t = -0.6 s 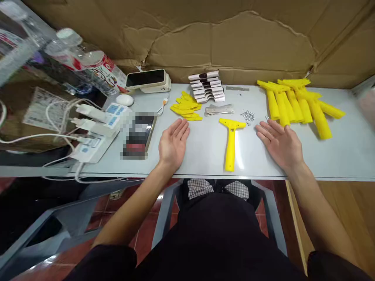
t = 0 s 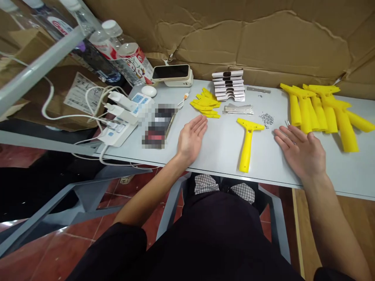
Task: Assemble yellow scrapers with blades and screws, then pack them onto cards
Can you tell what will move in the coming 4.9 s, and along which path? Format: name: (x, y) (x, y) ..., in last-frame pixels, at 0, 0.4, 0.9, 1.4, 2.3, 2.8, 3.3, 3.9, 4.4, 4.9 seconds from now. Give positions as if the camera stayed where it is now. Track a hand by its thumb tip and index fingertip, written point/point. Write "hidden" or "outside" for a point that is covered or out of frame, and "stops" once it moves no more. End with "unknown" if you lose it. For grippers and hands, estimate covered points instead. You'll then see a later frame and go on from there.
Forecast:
yellow scraper handle: (247, 142) (247, 142) (247, 142) (248, 141) (244, 133) (237, 136) (237, 138) (238, 138) (239, 142) (239, 142)
metal scraper blade: hidden hidden hidden hidden hidden hidden (238, 111) (249, 98) (245, 114) (243, 118)
left hand: (192, 120)/(202, 117) (202, 124)/(205, 118) (208, 128)/(209, 124) (235, 128)/(239, 124) (238, 112)/(235, 110) (236, 117)/(237, 119) (239, 120)/(238, 122) (239, 121)/(238, 122) (239, 126)/(241, 125) (241, 129)/(242, 127)
right hand: (307, 130)/(290, 128) (302, 131)/(289, 128) (279, 142)/(274, 140) (242, 147)/(245, 142) (239, 137)/(242, 136) (255, 122)/(253, 124) (246, 113)/(243, 111) (257, 105)/(258, 108) (253, 121)/(256, 121) (252, 123)/(254, 124)

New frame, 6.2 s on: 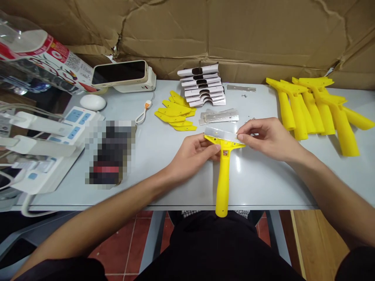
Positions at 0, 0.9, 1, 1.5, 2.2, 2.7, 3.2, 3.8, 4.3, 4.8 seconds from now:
yellow scraper handle: (224, 169) (225, 167) (225, 167) (225, 168) (225, 167) (224, 174) (229, 172) (229, 173) (227, 177) (223, 168)
metal scraper blade: (222, 134) (222, 132) (221, 133) (224, 131) (226, 132) (230, 130) (246, 121) (225, 137) (222, 141) (221, 136)
left hand: (227, 148)/(227, 145) (217, 132)/(223, 142) (218, 132)/(225, 142) (218, 133)/(226, 142) (219, 132)/(224, 142) (221, 137)/(224, 151) (223, 135)/(229, 148) (231, 145)/(232, 148) (225, 138)/(227, 149) (215, 132)/(221, 140)
right hand: (235, 141)/(236, 140) (237, 138)/(237, 139) (236, 141)/(236, 142) (239, 137)/(241, 140) (236, 141)/(242, 132) (237, 130)/(245, 115) (243, 121)/(251, 111) (227, 139)/(228, 138) (219, 146)/(223, 143) (236, 144)/(236, 140)

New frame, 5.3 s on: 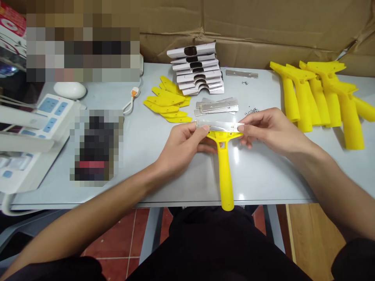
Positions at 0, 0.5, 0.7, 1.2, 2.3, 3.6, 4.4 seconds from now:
yellow scraper handle: (224, 162) (222, 165) (223, 163) (225, 161) (227, 159) (230, 157) (229, 161)
metal scraper blade: (220, 126) (220, 128) (220, 126) (220, 123) (222, 122) (226, 115) (224, 121)
left hand: (214, 123)/(221, 133) (214, 124)/(220, 133) (213, 124)/(220, 131) (210, 127)/(209, 125) unknown
right hand: (231, 132)/(232, 133) (232, 137)/(234, 133) (231, 134)/(234, 125) (232, 129)/(235, 122) (236, 126)/(240, 120) (239, 123)/(241, 118) (240, 120)/(238, 122)

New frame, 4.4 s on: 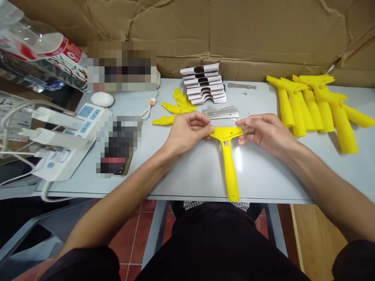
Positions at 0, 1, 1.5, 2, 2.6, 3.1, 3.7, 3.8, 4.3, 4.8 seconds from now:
yellow scraper handle: (229, 159) (231, 157) (232, 159) (230, 160) (229, 161) (230, 161) (231, 163) (232, 163) (237, 169) (236, 170)
metal scraper blade: (225, 125) (227, 125) (228, 125) (227, 125) (228, 128) (229, 128) (231, 129) (232, 129) (228, 133) (227, 134)
yellow clamp plate: (226, 132) (227, 131) (228, 131) (227, 133) (228, 134) (228, 134) (231, 136) (232, 136) (232, 139) (231, 140)
small silver screw: hidden hidden hidden hidden hidden hidden hidden (261, 121) (225, 137) (224, 137)
left hand: (221, 133)/(210, 124) (220, 130)/(214, 127) (220, 128)/(218, 133) (218, 128)/(216, 134) (220, 131)/(216, 136) (220, 131)/(216, 136) (219, 132)/(217, 137) (220, 132)/(218, 138) (225, 135)/(224, 143) (228, 137)/(224, 143)
right hand: (238, 124)/(237, 126) (234, 129)/(238, 124) (237, 130)/(241, 124) (234, 132)/(237, 126) (279, 108)/(276, 109) (269, 122)/(263, 125) (266, 122)/(263, 124) (265, 122)/(263, 124) (228, 137)/(227, 139) (231, 136)/(225, 139)

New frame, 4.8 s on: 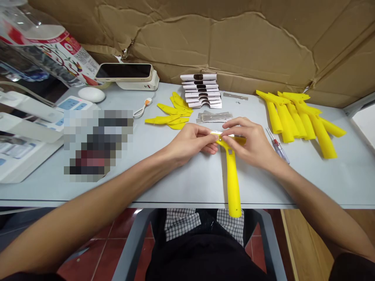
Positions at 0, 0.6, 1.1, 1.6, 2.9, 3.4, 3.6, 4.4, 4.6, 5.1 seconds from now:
yellow scraper handle: (232, 171) (231, 171) (229, 166) (221, 158) (219, 147) (210, 151) (212, 148) (209, 149) stops
metal scraper blade: (223, 134) (221, 134) (223, 130) (226, 125) (230, 121) (234, 117) (231, 118) (228, 119) (229, 121) (225, 118)
yellow clamp plate: (227, 140) (226, 141) (227, 138) (225, 132) (228, 129) (231, 123) (228, 124) (226, 126) (227, 127) (223, 125)
small silver screw: (220, 137) (219, 139) (219, 136) hidden hidden (227, 120) (221, 122) (217, 124) stops
small silver screw: hidden hidden hidden hidden hidden hidden hidden hidden (246, 130) (235, 134)
left hand: (224, 138)/(220, 144) (220, 136)/(219, 144) (220, 133)/(218, 140) (219, 129)/(210, 120) (225, 144)/(222, 126) (231, 136)/(223, 142) (226, 137)/(216, 149) (222, 137)/(212, 154) (224, 137)/(214, 154) (226, 136)/(216, 153)
right hand: (227, 137)/(221, 139) (236, 139)/(218, 142) (230, 134)/(229, 131) (229, 132)/(232, 125) (234, 126)/(237, 123) (254, 124)/(252, 125) (257, 129)/(250, 133) (256, 130)/(254, 133) (250, 130)/(249, 132) (237, 136)/(234, 137)

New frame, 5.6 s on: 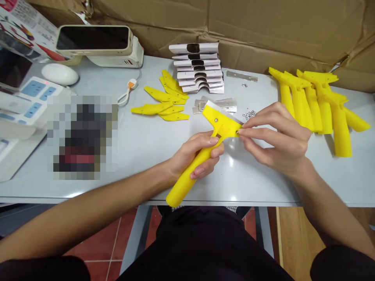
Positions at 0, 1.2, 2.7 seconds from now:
right hand: (240, 137)/(236, 138) (239, 137)/(236, 138) (281, 154)/(273, 152)

